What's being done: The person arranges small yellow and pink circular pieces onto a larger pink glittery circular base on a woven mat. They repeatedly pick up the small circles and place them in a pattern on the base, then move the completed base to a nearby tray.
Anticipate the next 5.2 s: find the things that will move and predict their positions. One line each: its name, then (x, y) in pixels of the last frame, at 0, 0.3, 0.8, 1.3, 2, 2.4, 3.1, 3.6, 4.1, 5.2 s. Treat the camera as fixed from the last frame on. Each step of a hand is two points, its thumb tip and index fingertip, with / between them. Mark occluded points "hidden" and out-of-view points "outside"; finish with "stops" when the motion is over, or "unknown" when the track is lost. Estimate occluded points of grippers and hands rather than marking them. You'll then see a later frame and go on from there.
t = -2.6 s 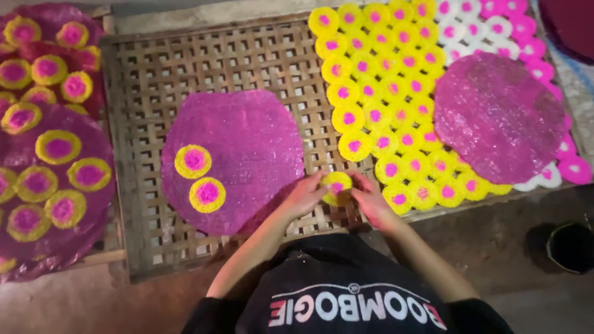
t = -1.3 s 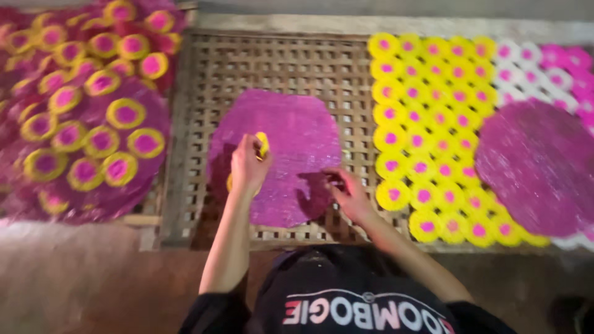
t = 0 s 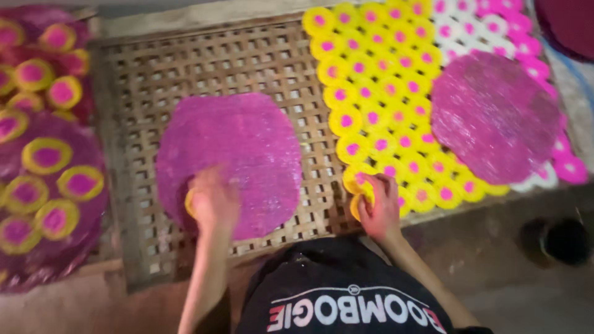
round pink glittery sheet: (230, 162) (230, 162) (230, 162) (230, 162) (230, 179) (379, 78) (476, 119) stops
round pink glittery sheet: (45, 190) (45, 190) (45, 190) (45, 190) (45, 190) (45, 190) (45, 190) (9, 220) (79, 188) (206, 193)
yellow disc with pink center: (192, 202) (192, 202) (240, 159) (283, 32) (298, 29) stops
yellow disc with pink center: (9, 125) (9, 125) (9, 125) (9, 125) (9, 125) (9, 125) (9, 125) (9, 125) (58, 131) (118, 119)
yellow disc with pink center: outside outside outside outside outside outside outside outside (12, 162) (115, 151)
yellow disc with pink center: outside outside outside outside outside outside outside outside (1, 196) (131, 179)
yellow disc with pink center: outside outside outside outside outside outside outside outside (28, 231) (162, 182)
yellow disc with pink center: outside outside outside outside outside outside outside outside (39, 198) (176, 194)
yellow disc with pink center: (26, 194) (26, 194) (26, 194) (26, 194) (26, 194) (26, 194) (26, 194) (26, 194) (77, 193) (205, 201)
yellow disc with pink center: (46, 155) (46, 155) (46, 155) (46, 155) (46, 155) (46, 155) (46, 155) (46, 155) (92, 158) (241, 175)
yellow disc with pink center: (18, 233) (18, 233) (18, 233) (18, 233) (18, 233) (18, 233) (18, 233) (18, 233) (78, 227) (179, 233)
yellow disc with pink center: (57, 219) (57, 219) (57, 219) (57, 219) (57, 219) (57, 219) (57, 219) (57, 219) (115, 212) (220, 235)
yellow disc with pink center: (81, 183) (81, 183) (81, 183) (81, 183) (81, 183) (81, 183) (81, 183) (81, 183) (134, 178) (246, 214)
left hand: (233, 179)/(227, 166) (193, 204)/(178, 197) (241, 177)/(227, 167) (279, 162)/(274, 151) (285, 176)/(267, 155) (296, 193)/(282, 173) (289, 197)/(277, 182) (81, 257)/(56, 260) (20, 248)/outside (124, 232)/(116, 229)
right hand: (359, 197)/(363, 174) (276, 196)/(268, 186) (252, 146)/(245, 145) (287, 30)/(287, 17) (267, 131)/(270, 114) (459, 80)/(462, 77) (548, 133)/(576, 122) (216, 163)/(209, 155) (90, 125)/(97, 113) (254, 150)/(257, 145)

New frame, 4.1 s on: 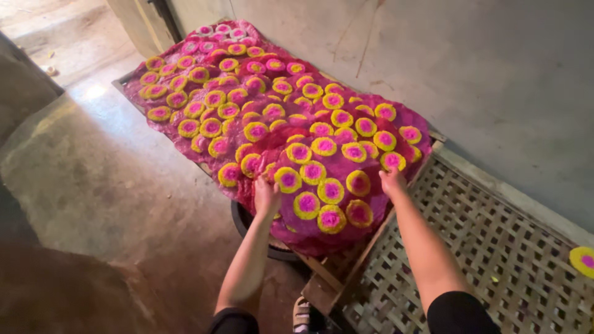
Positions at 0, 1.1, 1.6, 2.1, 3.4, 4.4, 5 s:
round pink glittery sheet: (327, 186) (412, 281) (431, 293) stops
yellow disc with pink center: (354, 152) (401, 183) (401, 183) (405, 184) (580, 280) outside outside
yellow disc with pink center: (324, 146) (402, 204) (402, 204) (400, 201) (463, 265) (563, 296) (580, 302)
yellow disc with pink center: (299, 153) (379, 221) (395, 236) stops
yellow disc with pink center: (288, 180) (389, 241) (408, 254) stops
yellow disc with pink center: (313, 173) (390, 258) (410, 273) stops
yellow disc with pink center: (330, 190) (408, 286) (427, 301) stops
yellow disc with pink center: (358, 183) (441, 297) (450, 305) (457, 313) stops
yellow disc with pink center: (307, 205) (375, 286) (398, 304) stops
yellow disc with pink center: (331, 219) (388, 318) outside stops
yellow disc with pink center: (359, 213) (425, 329) outside stops
left hand: (278, 184)/(265, 176) (357, 249)/(353, 241) (386, 199)/(381, 190) (399, 181)/(395, 176) (458, 266)/(454, 245) (543, 284)/(544, 276) (483, 320)/(481, 304)
right hand: (377, 168)/(384, 165) (488, 301)/(492, 300) (418, 231)/(420, 219) (400, 209)/(405, 206) (582, 283)/outside (561, 297)/(582, 290) outside/(516, 331)

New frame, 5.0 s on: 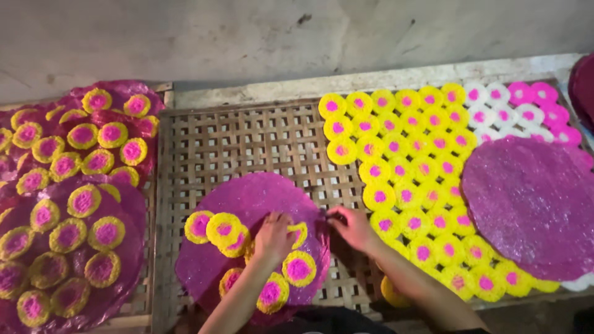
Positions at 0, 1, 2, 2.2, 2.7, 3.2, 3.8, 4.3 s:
yellow disc with pink center: (251, 254) (251, 254) (345, 210) (350, 199) (350, 199) (357, 197) stops
yellow disc with pink center: (295, 234) (344, 174) (349, 173) stops
yellow disc with pink center: (298, 268) (298, 268) (298, 268) (298, 268) (298, 268) (298, 268) (356, 240) (361, 222)
left hand: (295, 233)/(288, 221) (326, 179)/(323, 173) (333, 212)/(330, 201) (336, 199)/(334, 191) (341, 201)/(338, 191) (315, 247)/(307, 230) (352, 237)/(349, 220) (350, 227)/(346, 212)
right hand: (329, 218)/(326, 212) (347, 172)/(356, 150) (355, 210)/(350, 201) (353, 198)/(358, 185) (352, 197)/(357, 182) (364, 221)/(369, 205) (364, 244)/(357, 234) (368, 233)/(377, 207)

